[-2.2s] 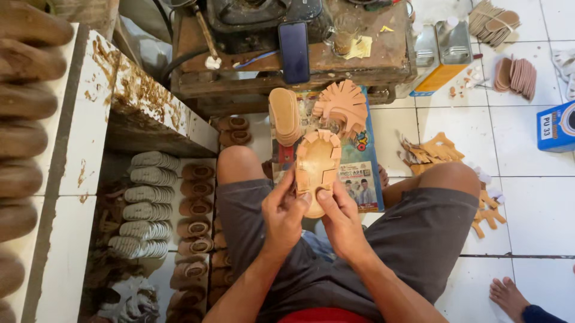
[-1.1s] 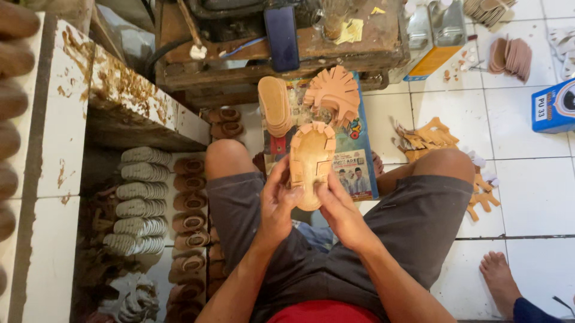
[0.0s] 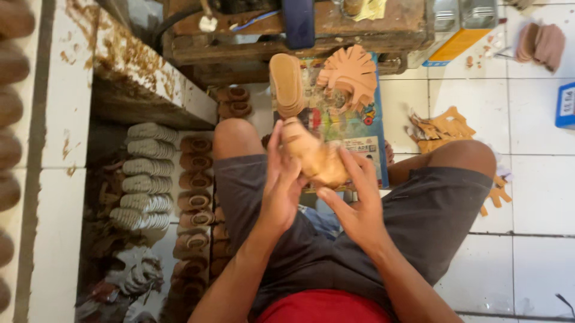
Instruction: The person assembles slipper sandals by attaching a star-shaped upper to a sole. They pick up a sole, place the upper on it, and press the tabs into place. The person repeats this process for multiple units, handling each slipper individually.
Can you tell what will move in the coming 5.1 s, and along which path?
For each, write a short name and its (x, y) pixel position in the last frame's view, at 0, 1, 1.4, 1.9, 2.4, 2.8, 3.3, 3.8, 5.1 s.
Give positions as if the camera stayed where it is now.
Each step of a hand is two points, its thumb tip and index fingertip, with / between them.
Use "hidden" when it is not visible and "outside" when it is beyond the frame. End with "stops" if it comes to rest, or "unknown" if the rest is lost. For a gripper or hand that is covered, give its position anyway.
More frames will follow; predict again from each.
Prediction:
tan sandal on a wooden last: (313, 155) (316, 183) (317, 184) (317, 189) (325, 190) (313, 190) (310, 183) (307, 192) (299, 176)
left hand: (290, 158)/(286, 131) (296, 161)/(321, 160) (299, 168)/(323, 162) (301, 174)/(319, 162) (320, 189)/(318, 160) (298, 176)/(321, 162) (295, 176)/(301, 156) (285, 179)/(311, 153) (269, 168)/(300, 147)
right hand: (324, 193)/(343, 151) (319, 217)/(338, 170) (322, 222)/(341, 167) (335, 207)/(340, 196) (352, 195)/(351, 192) (362, 206)/(359, 193) (319, 236)/(345, 187) (319, 241)/(338, 199) (303, 236)/(329, 184)

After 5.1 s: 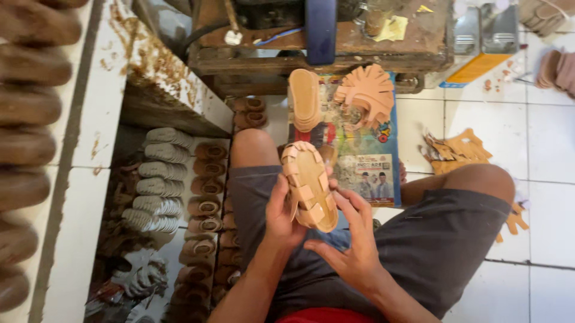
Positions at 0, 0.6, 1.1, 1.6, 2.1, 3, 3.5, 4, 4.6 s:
tan sandal on a wooden last: (309, 186) (364, 204) (345, 191) (354, 186) (372, 187) (356, 202) (352, 201) (331, 169) (344, 168)
left hand: (280, 176)/(312, 157) (328, 221)/(323, 184) (332, 219)/(344, 178) (350, 221)/(337, 175) (362, 222)/(350, 177) (341, 222)/(348, 186) (332, 219)/(350, 189) (321, 150)/(319, 126) (312, 152)/(329, 136)
right hand: (309, 246)/(338, 196) (392, 226)/(403, 167) (401, 177)/(377, 163) (398, 187)/(387, 165) (407, 195)/(400, 154) (389, 185)/(384, 158) (385, 190)/(383, 161) (351, 222)/(350, 177) (354, 220)/(359, 169)

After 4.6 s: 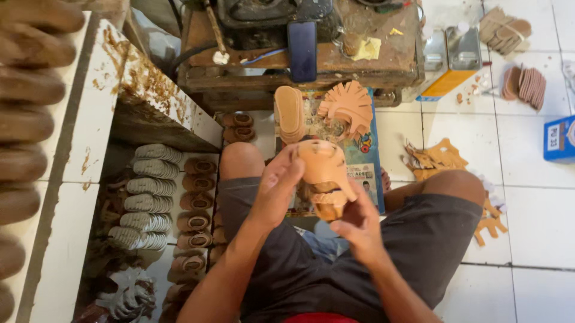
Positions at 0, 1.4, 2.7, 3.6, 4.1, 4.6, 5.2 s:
tan sandal on a wooden last: (323, 177) (343, 198) (337, 188) (356, 224) (312, 204) (338, 191) (312, 190)
left hand: (293, 162)/(309, 148) (322, 197)/(313, 180) (307, 189)/(302, 163) (337, 230)/(347, 200) (289, 195)/(323, 192) (318, 205)/(323, 175) (303, 204)/(298, 170)
right hand: (334, 225)/(338, 177) (381, 185)/(359, 186) (356, 208)/(363, 184) (372, 212)/(374, 174) (353, 208)/(350, 187) (367, 215)/(359, 191) (337, 230)/(340, 197)

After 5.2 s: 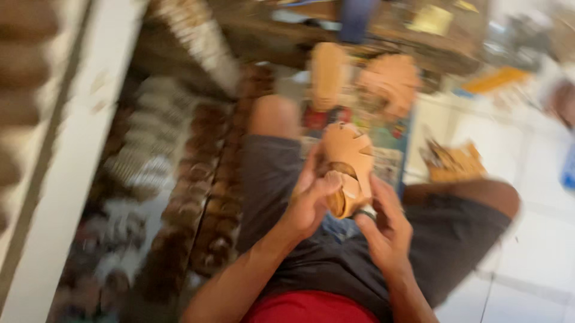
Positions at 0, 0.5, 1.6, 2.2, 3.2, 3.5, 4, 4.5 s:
tan sandal on a wooden last: (347, 168) (199, 219) (175, 282) hidden hidden hidden hidden hidden
brown wooden shoe last: (332, 146) (332, 146) (332, 146) (332, 146) (335, 143) (338, 146) (349, 146) (370, 126)
tan oval insole: (328, 74) (328, 74) (328, 74) (328, 74) (328, 74) (334, 65) (340, 58) hidden
left hand: (337, 181)/(335, 143) (191, 222)/(205, 209) (174, 272)/(162, 269) (153, 201)/(152, 185) outside (347, 46)/(326, 30) (350, 35)/(343, 23) (354, 138)/(348, 112)
right hand: (363, 214)/(375, 181) (342, 178)/(330, 163) (349, 190)/(349, 175) (327, 183)/(325, 163) (318, 155)/(333, 123) (330, 162)/(332, 126) (356, 144)/(353, 141) (375, 157)/(400, 126)

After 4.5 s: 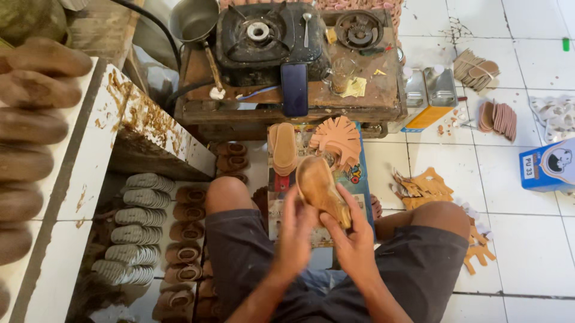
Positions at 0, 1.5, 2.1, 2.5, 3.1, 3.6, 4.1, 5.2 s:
brown wooden shoe last: (322, 190) (300, 208) (346, 169) (346, 159) (351, 195) (354, 224) (332, 220) outside
tan oval insole: hidden (309, 211) hidden hidden hidden hidden (345, 221) hidden
tan star-shaped upper: (339, 137) (339, 137) (336, 137) (377, 114) (389, 198) (391, 220) (372, 219) outside
left hand: (305, 207)/(297, 185) (309, 222)/(290, 185) (365, 179)/(351, 143) (364, 164)/(355, 133) (366, 219)/(341, 153) (370, 270)/(349, 187) (342, 241)/(320, 183) outside/(331, 295)
right hand: (327, 219)/(340, 188) (338, 220)/(338, 197) (329, 136)/(334, 127) (382, 103)/(376, 104) (359, 226)/(379, 204) (357, 253)/(381, 236) (361, 258)/(371, 241) outside/(327, 307)

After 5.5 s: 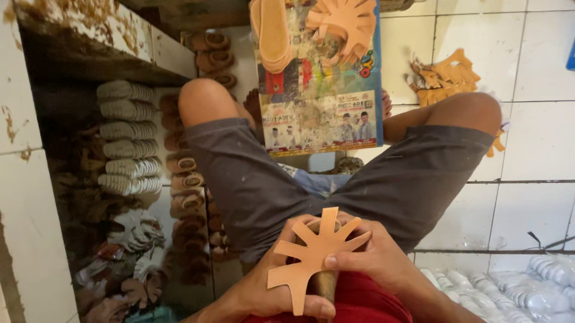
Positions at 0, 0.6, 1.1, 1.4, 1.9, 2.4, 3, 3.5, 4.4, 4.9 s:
brown wooden shoe last: (323, 272) (319, 281) (318, 277) (318, 281) (318, 280) (317, 281) (317, 285) (301, 298) (319, 285) (319, 286)
tan star-shaped upper: (318, 251) (315, 253) (314, 249) (315, 249) (315, 249) (313, 252) (311, 258) (290, 271) (316, 255) (315, 255)
left hand: (326, 306)/(323, 222) (305, 278)/(312, 234) (311, 261)/(311, 235) (313, 266)/(312, 235) (313, 262)/(312, 235) (311, 266)/(312, 238) (307, 275)/(305, 245) (281, 288)/(275, 251) (313, 272)/(311, 240) (309, 270)/(311, 240)
right hand: (329, 259)/(316, 232) (321, 266)/(311, 240) (326, 262)/(310, 236) (327, 263)/(317, 242) (327, 264)/(317, 241) (325, 266)/(310, 239) (328, 274)/(310, 219) (320, 271)/(317, 270) (328, 270)/(324, 240) (331, 269)/(321, 250)

